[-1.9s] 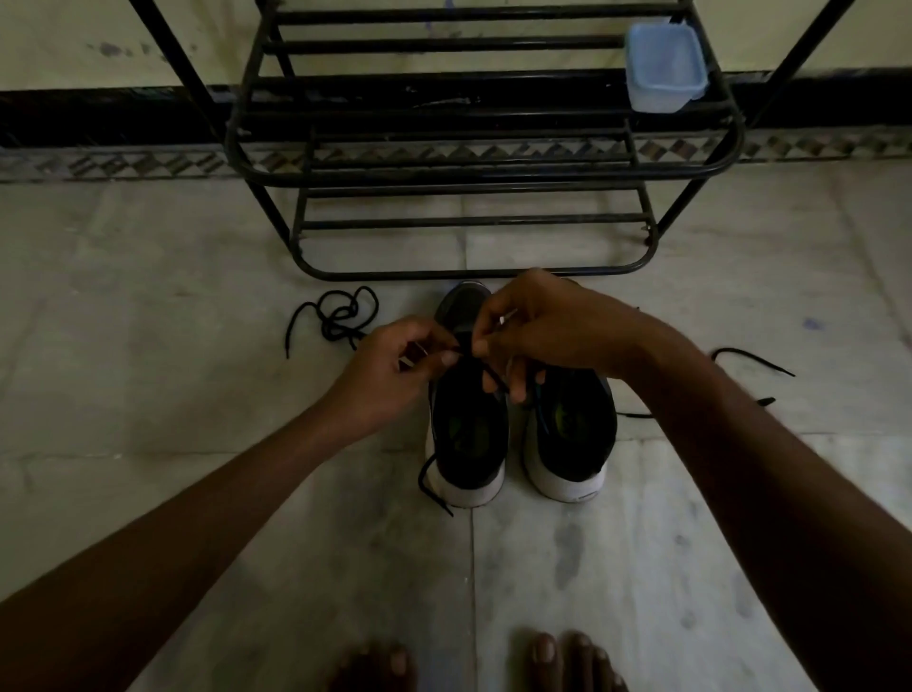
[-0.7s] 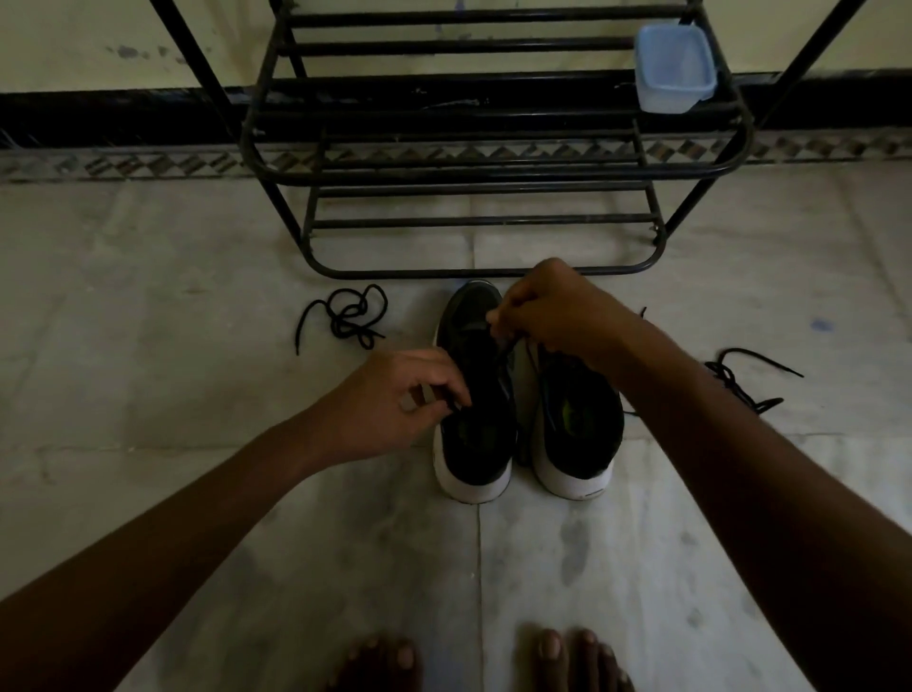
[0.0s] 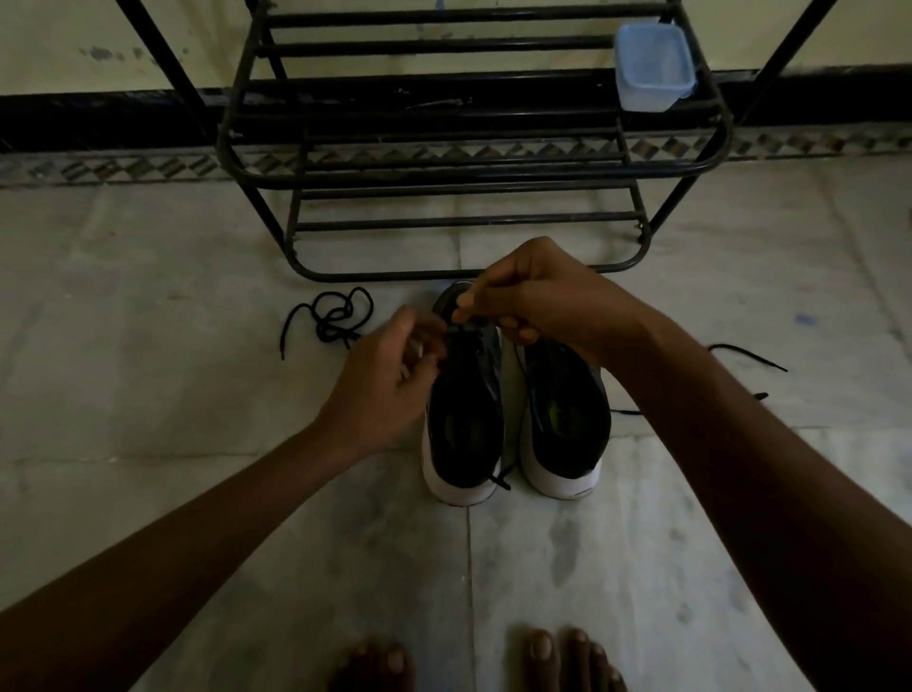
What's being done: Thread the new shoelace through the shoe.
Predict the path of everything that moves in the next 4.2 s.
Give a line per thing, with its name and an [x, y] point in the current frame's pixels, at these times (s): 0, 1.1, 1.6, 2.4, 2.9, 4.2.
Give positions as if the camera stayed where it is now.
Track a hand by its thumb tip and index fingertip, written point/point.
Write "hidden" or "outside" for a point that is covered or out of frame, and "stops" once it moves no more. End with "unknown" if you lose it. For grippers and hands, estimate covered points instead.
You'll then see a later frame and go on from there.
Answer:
black shoelace: [459, 325] [447, 334] [444, 335] [442, 356] [455, 359] [493, 347]
left hand: [435, 354]/[446, 326] [428, 355]/[434, 333] [415, 324]/[421, 319] [436, 357]/[444, 351] [443, 360]/[452, 356] [469, 394]/[461, 337]
right hand: [469, 299]/[464, 317] [474, 317]/[479, 330] [479, 324]/[477, 328] [457, 389]/[466, 359] [466, 370]/[458, 366] [525, 291]/[517, 280]

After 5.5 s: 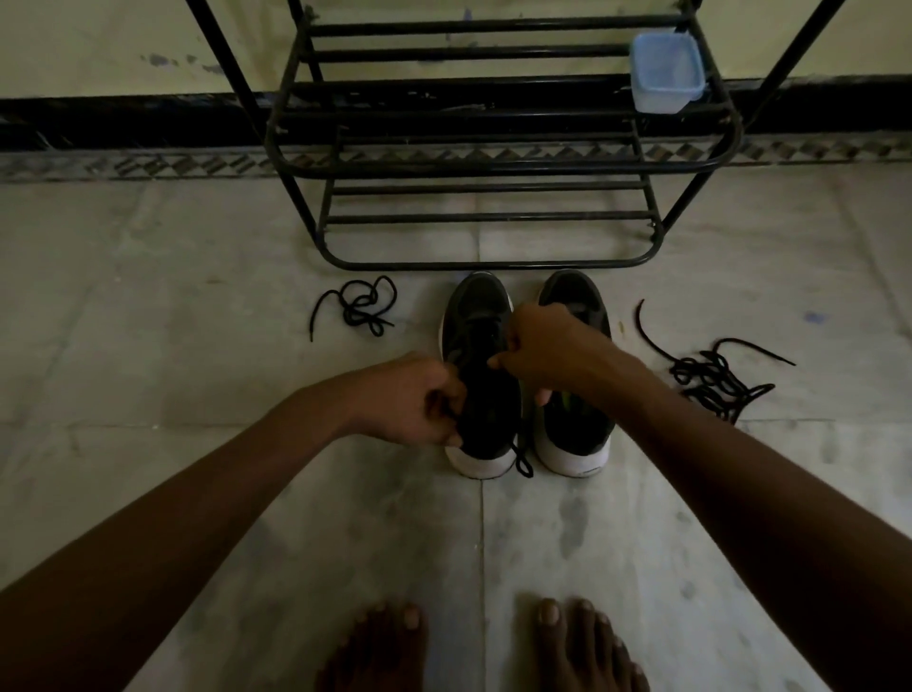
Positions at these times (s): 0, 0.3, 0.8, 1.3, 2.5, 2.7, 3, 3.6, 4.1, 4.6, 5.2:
black shoelace: [470, 380] [434, 407] [498, 316] [482, 283] [501, 329] [499, 330] [497, 331] [496, 333] [497, 333] [488, 345] [453, 380]
left hand: [460, 439]/[457, 431] [440, 439]/[412, 451] [479, 349]/[488, 292] [435, 276]/[440, 278] [491, 356]/[491, 346] [490, 357]/[491, 346] [490, 357]/[489, 349] [493, 355]/[492, 343] [489, 358]/[492, 344] [477, 352]/[486, 347] [454, 369]/[434, 379]
right hand: [496, 360]/[511, 353] [487, 394]/[497, 355] [507, 286]/[499, 286] [543, 295]/[538, 296] [514, 331]/[508, 317] [512, 335]/[503, 319] [508, 329]/[502, 293] [505, 331]/[496, 281] [507, 331]/[510, 319] [492, 354]/[501, 321] [498, 385]/[508, 334]

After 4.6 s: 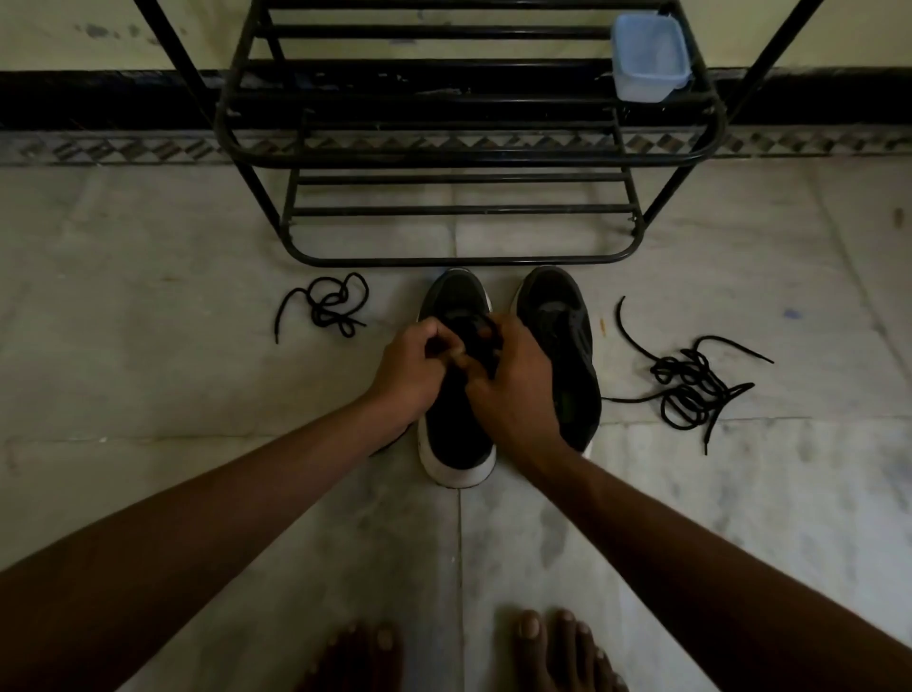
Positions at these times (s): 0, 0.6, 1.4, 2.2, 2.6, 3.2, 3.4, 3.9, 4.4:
black shoelace: [465, 348] [427, 386] [447, 403] [438, 340] [446, 324] [456, 303] [476, 299] [483, 331] [474, 348]
left hand: [453, 355]/[462, 350] [429, 374]/[407, 386] [463, 429]/[454, 449] [430, 318]/[435, 320] [421, 329]/[425, 331] [438, 272]/[444, 269] [436, 287]/[439, 284] [467, 367]/[466, 357] [468, 363]/[467, 355]
right hand: [469, 358]/[478, 323] [476, 390]/[485, 336] [480, 384]/[469, 373] [473, 366]/[458, 339] [488, 301]/[476, 292] [457, 329]/[449, 327] [483, 309]/[478, 315] [490, 340]/[489, 337] [491, 341]/[487, 352]

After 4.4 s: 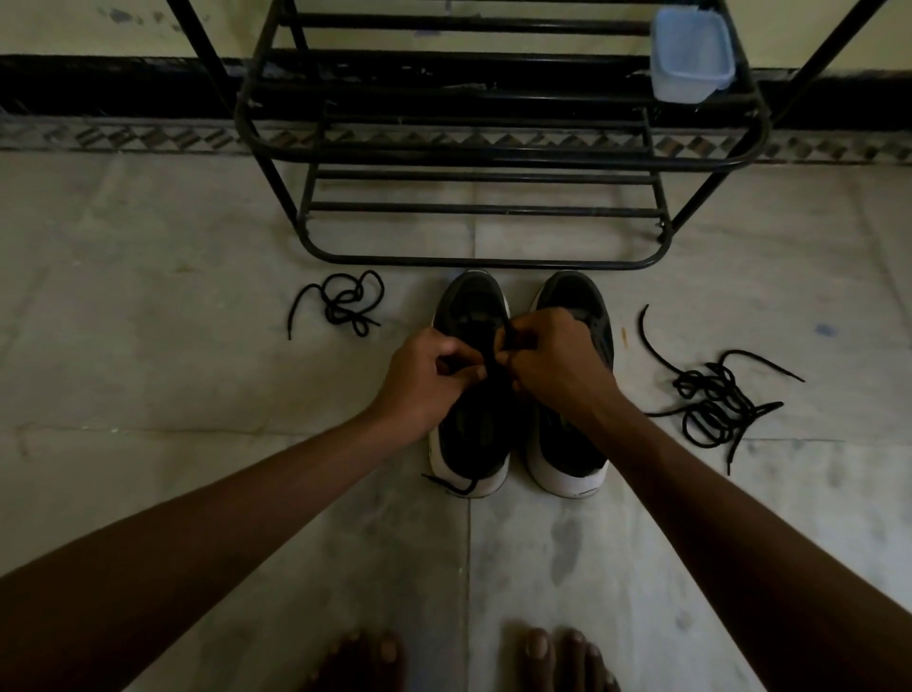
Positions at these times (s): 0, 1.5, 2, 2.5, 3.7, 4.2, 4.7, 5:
black shoelace: [492, 354] [495, 350] [493, 345] [493, 347] [445, 403] [474, 394] [505, 405] [514, 424]
left hand: [484, 369]/[483, 361] [481, 375]/[482, 361] [478, 377]/[481, 365] [480, 381]/[480, 364] [450, 407]/[438, 432] [465, 411]/[474, 414] [489, 404]/[458, 422] [466, 414]/[455, 418]
right hand: [510, 348]/[505, 359] [484, 369]/[490, 370] [502, 360]/[494, 378] [502, 364]/[506, 369] [496, 403]/[507, 352] [488, 389]/[478, 369] [526, 397]/[511, 401] [532, 416]/[545, 418]

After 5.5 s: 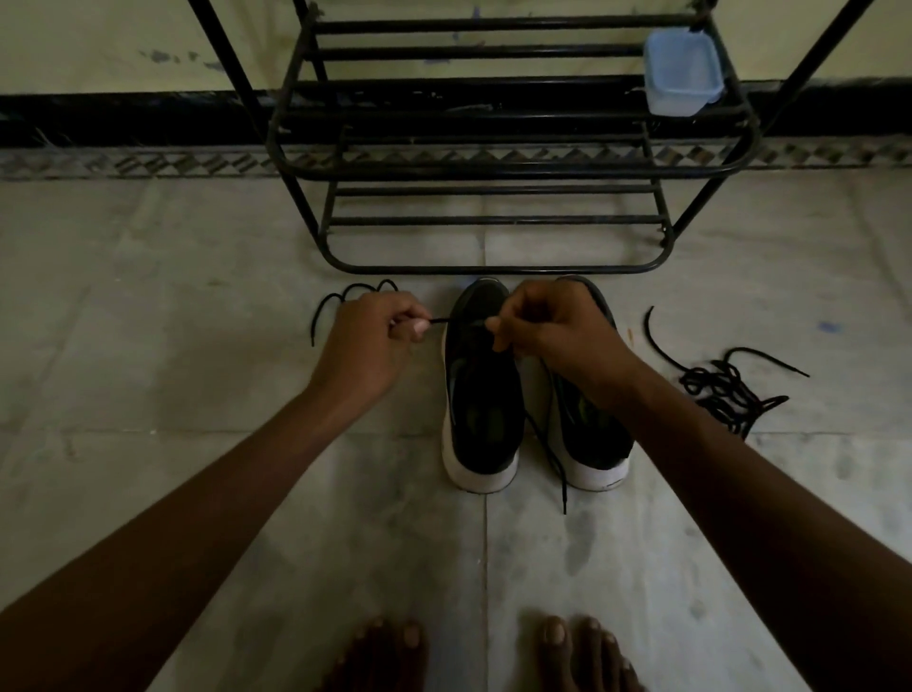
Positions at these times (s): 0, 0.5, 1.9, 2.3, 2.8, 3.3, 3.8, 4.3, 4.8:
black shoelace: [459, 324] [454, 314] [462, 346] [464, 349] [459, 347] [458, 349] [465, 352] [463, 354] [487, 355]
left hand: [419, 319]/[429, 321] [427, 325]/[430, 332] [467, 351]/[466, 345] [472, 351]/[468, 347] [459, 350]/[459, 345] [464, 353]/[461, 346] [471, 354]/[466, 348] [469, 371]/[467, 351] [470, 374]/[466, 357]
right hand: [495, 320]/[499, 329] [503, 345]/[501, 307] [478, 362]/[475, 377] [481, 359]/[476, 377] [484, 367]/[478, 375] [483, 368]/[477, 374] [487, 372]/[476, 364] [485, 364]/[475, 367] [520, 348]/[512, 344]

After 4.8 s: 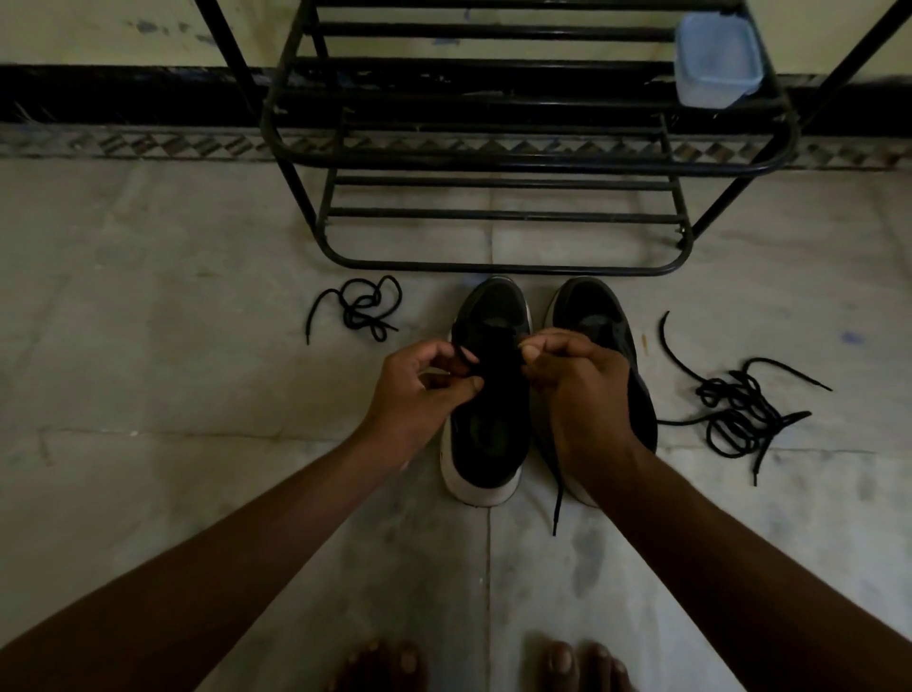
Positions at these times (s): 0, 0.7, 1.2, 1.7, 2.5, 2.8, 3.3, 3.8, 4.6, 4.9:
black shoelace: [496, 362] [496, 375] [510, 402] [494, 396] [447, 384] [464, 368] [518, 346] [506, 351] [502, 376] [497, 377]
left hand: [477, 381]/[473, 363] [482, 383]/[477, 357] [476, 404]/[490, 397] [460, 385]/[474, 375] [429, 367]/[428, 379] [463, 323]/[460, 343] [512, 370]/[505, 371] [491, 358]/[487, 344] [446, 379]/[448, 380] [479, 393]/[480, 358]
right hand: [533, 355]/[525, 352] [514, 383]/[507, 387] [530, 402]/[542, 423] [522, 398]/[533, 413] [464, 412]/[490, 401] [500, 406]/[508, 404] [534, 339]/[535, 337] [527, 348]/[521, 348] [575, 377]/[586, 373] [510, 400]/[515, 366]

